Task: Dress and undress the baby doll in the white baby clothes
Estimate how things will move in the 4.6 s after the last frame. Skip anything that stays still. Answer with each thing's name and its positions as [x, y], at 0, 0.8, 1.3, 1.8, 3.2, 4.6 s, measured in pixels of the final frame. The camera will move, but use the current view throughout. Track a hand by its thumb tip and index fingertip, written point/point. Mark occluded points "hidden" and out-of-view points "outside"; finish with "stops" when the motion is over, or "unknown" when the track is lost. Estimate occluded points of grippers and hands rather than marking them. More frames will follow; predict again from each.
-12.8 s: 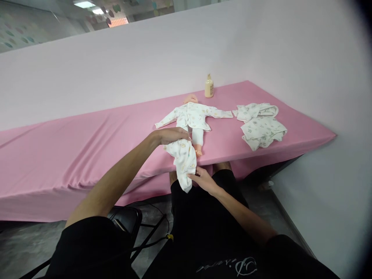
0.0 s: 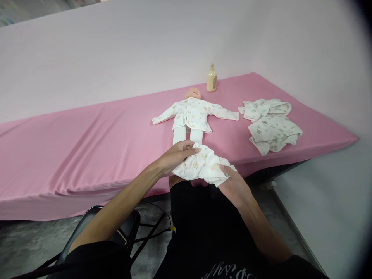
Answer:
white baby pants with animal print: [202, 165] [202, 168] [205, 168] [203, 168] [188, 178] [201, 162]
left hand: [201, 150]/[200, 149] [204, 164]/[200, 154] [207, 169]/[200, 162] unknown
right hand: [219, 164]/[212, 153] [217, 166]/[213, 155] [215, 169]/[211, 154] [212, 168]/[208, 153] [195, 175]/[190, 170] [211, 153]/[209, 149]

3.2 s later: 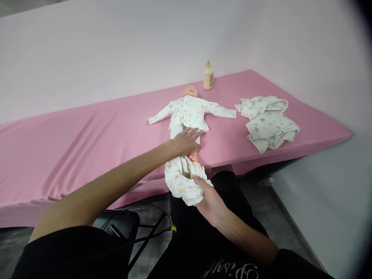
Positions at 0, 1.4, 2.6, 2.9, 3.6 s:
white baby pants with animal print: [186, 179] [199, 162] [197, 164] [198, 162] [196, 155]
left hand: [189, 150]/[199, 150] [196, 149]/[206, 143] [201, 149]/[202, 145] [205, 157]/[203, 149] [189, 136]/[193, 135]
right hand: [193, 176]/[188, 171] [209, 153]/[207, 149] [202, 151]/[200, 144] [205, 147]/[200, 142] [207, 153]/[201, 144]

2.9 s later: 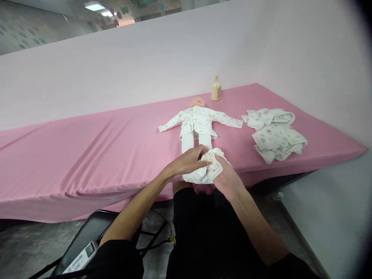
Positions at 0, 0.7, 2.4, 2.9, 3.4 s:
white baby pants with animal print: [206, 167] [204, 161] [203, 162] [203, 162] [201, 158]
left hand: [213, 163]/[211, 156] [198, 143]/[201, 142] [188, 166]/[190, 161] [184, 154]/[185, 154] [186, 145]/[185, 147]

